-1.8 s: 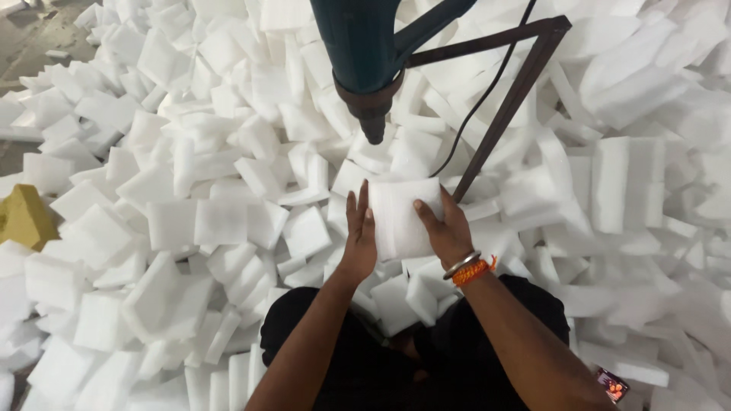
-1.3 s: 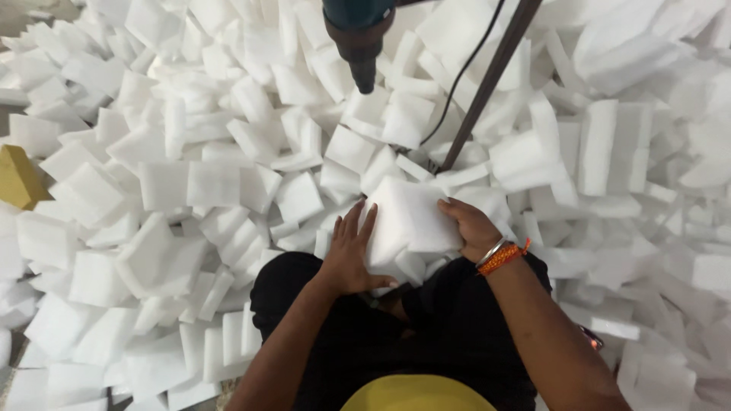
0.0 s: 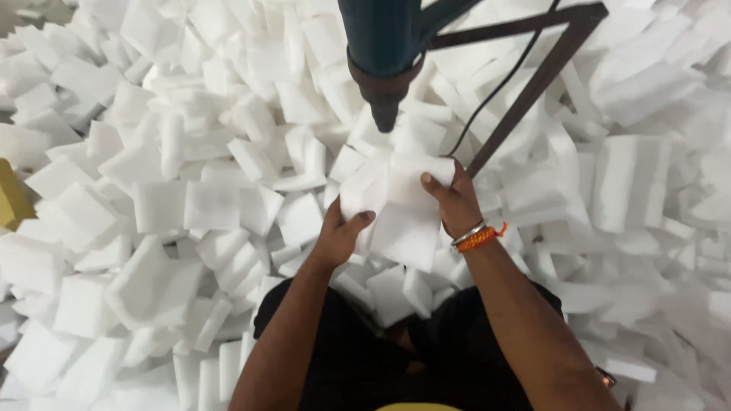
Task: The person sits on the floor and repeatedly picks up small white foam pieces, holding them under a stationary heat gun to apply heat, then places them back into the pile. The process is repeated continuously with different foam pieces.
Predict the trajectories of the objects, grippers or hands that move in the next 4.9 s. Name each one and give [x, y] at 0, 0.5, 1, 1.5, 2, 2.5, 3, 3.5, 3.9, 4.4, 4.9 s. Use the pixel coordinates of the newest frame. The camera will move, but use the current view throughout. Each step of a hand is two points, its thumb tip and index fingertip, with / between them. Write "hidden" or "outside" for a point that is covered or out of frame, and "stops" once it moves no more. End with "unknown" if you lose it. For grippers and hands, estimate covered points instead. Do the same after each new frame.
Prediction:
white foam corner assembly: [396, 210] [392, 190] [381, 215] [387, 187] [391, 126] [377, 190] [363, 258] outside hidden hidden hidden
left hand: [371, 213]/[366, 186] [366, 205]/[363, 163] [359, 213]/[358, 201] [359, 165]/[354, 160] [342, 95]/[346, 80] [344, 176]/[351, 157] [343, 275]/[333, 259] outside outside [417, 301]/[408, 269] [416, 330]/[419, 306]
right hand: [423, 175]/[427, 161] [410, 158]/[420, 137] [408, 267]/[420, 210] [417, 197]/[423, 174] [414, 119]/[416, 106] [392, 189]/[401, 174] [380, 320]/[384, 277] [373, 258]/[380, 246] [394, 308]/[395, 297] [441, 383]/[445, 367] [461, 318]/[477, 292]

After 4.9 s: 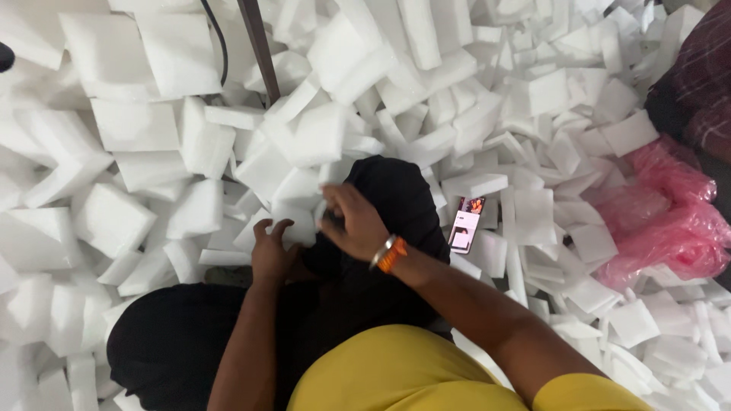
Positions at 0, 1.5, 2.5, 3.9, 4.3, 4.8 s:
L-shaped white foam piece: [295, 205] [257, 244] [240, 262] [261, 279] stops
L-shaped white foam piece: [313, 136] [313, 136] [306, 183] [283, 198] [281, 196] [276, 218]
L-shaped white foam piece: hidden hidden [181, 223] [181, 223] [169, 214] [233, 246]
left hand: [299, 248]/[289, 223] [244, 254]/[252, 246] [194, 257]/[204, 236] [221, 235]/[188, 209] [169, 227]/[136, 212] [216, 272]/[197, 238]
right hand: [320, 224]/[322, 188] [288, 263]/[273, 234] [324, 173]/[306, 161] [298, 201]/[300, 170] [294, 197]/[296, 166] [286, 223]/[287, 181]

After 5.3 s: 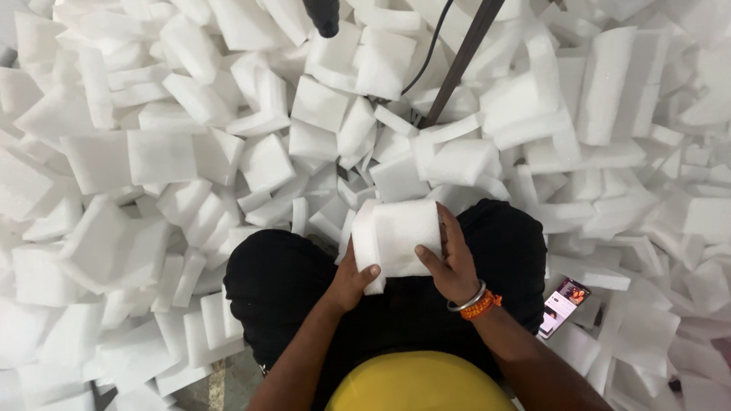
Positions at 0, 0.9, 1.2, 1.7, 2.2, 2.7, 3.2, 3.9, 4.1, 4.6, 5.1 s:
L-shaped white foam piece: [409, 237] [397, 186] [378, 72] [377, 65] [388, 178] [410, 230] [396, 183] [370, 3] [369, 31] [389, 160] [403, 205]
L-shaped white foam piece: [367, 245] [356, 194] [325, 91] [320, 90] [345, 191] [360, 236] [352, 190] [315, 47] [320, 61] [348, 167] [360, 204]
left hand: [380, 270]/[363, 225] [344, 188]/[354, 177] [304, 79]/[325, 64] [304, 74]/[306, 40] [338, 187]/[328, 149] [391, 282]/[343, 201] [349, 191]/[335, 155] [275, 15]/outside [293, 43]/[295, 9] [341, 166]/[333, 133] [391, 261]/[358, 203]
right hand: [419, 248]/[436, 207] [412, 177]/[410, 156] [393, 54]/[384, 29] [393, 52]/[404, 10] [399, 167]/[406, 129] [449, 184]/[420, 173] [416, 169]/[427, 132] outside [384, 14]/outside [399, 150]/[414, 112] [421, 194]/[421, 165]

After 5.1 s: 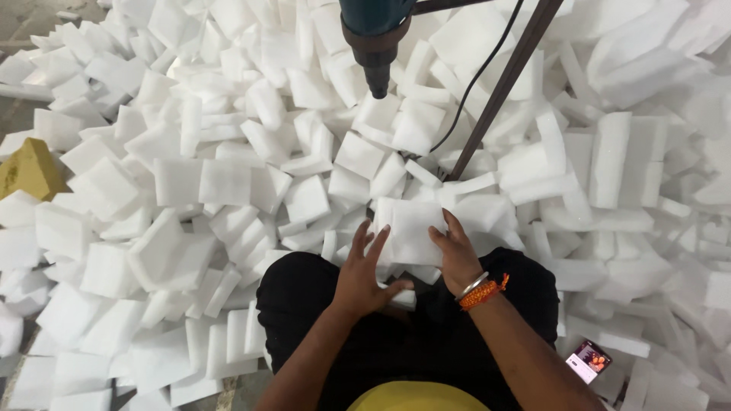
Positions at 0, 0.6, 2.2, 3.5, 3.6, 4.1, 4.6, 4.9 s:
L-shaped white foam piece: [400, 297] [400, 297] [400, 297] [388, 274] [388, 273] [374, 244] [410, 235] [408, 237]
L-shaped white foam piece: [417, 233] [421, 227] [252, 273] hidden hidden hidden hidden hidden
L-shaped white foam piece: [383, 231] [380, 228] [218, 301] hidden hidden hidden hidden hidden
left hand: [403, 278]/[381, 226] [359, 243]/[362, 193] [200, 321]/[204, 292] [390, 272]/[373, 253] [389, 268]/[373, 253] [364, 245]/[370, 243] [341, 225]/[341, 217] [322, 225]/[321, 224]
right hand: [433, 228]/[435, 210] [436, 211]/[440, 200] [376, 230]/[372, 224] [400, 286]/[404, 264] [395, 291]/[401, 262] [414, 248]/[413, 231] [421, 249]/[435, 233] [417, 250]/[431, 231]

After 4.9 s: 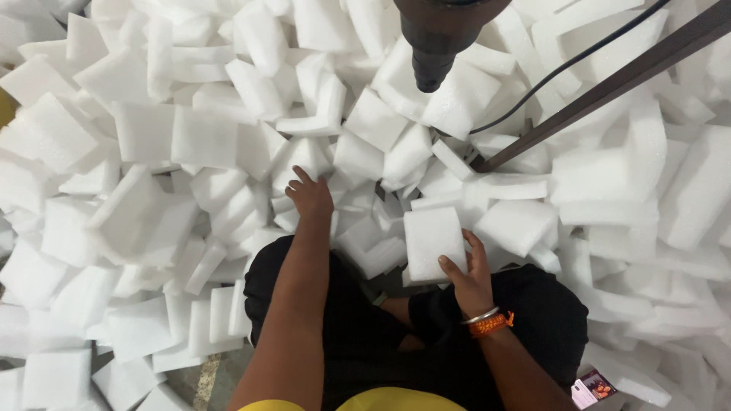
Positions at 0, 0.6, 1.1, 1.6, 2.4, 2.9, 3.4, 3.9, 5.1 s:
L-shaped white foam piece: [434, 244] [436, 250] [459, 291] [456, 306] [456, 277] [484, 138] [494, 107] [471, 225] [463, 232]
L-shaped white foam piece: [300, 163] [329, 233] [422, 318] [414, 342] [416, 291] [418, 151] [425, 121] [431, 248] [419, 253]
left hand: [322, 187]/[320, 183] [298, 238]/[302, 217] [395, 304]/[394, 256] [417, 324]/[395, 250] [414, 276]/[395, 224] [402, 115]/[426, 104] [401, 86]/[427, 66] [405, 203]/[403, 160] [405, 225]/[394, 176]
right hand: [442, 259]/[462, 231] [449, 265]/[454, 234] [458, 307]/[479, 264] [456, 318]/[486, 269] [468, 279]/[481, 243] [509, 127]/[504, 97] [513, 92]/[518, 55] [474, 198]/[484, 164] [489, 203]/[494, 176]

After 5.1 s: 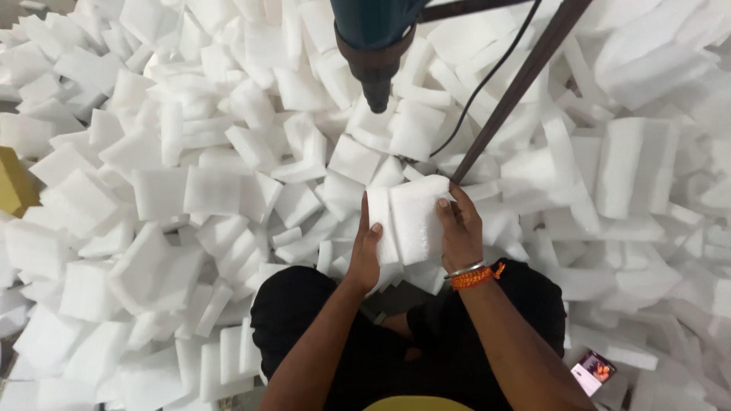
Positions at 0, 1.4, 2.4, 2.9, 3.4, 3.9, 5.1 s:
L-shaped white foam piece: [419, 218] [414, 222] [426, 261] [407, 147] [397, 197] [265, 284] hidden
L-shaped white foam piece: [383, 226] [379, 230] [384, 257] [354, 147] [350, 189] [224, 318] hidden
left hand: [379, 225]/[367, 195] [369, 228]/[363, 195] [366, 267]/[377, 231] [350, 156]/[356, 137] [353, 214]/[342, 169] [212, 321]/[205, 316] [324, 264]/[317, 246]
right hand: [440, 201]/[443, 184] [424, 206]/[430, 186] [432, 241]/[438, 222] [422, 138]/[422, 120] [403, 179]/[412, 156] [361, 244]/[356, 226] [431, 296]/[431, 288]

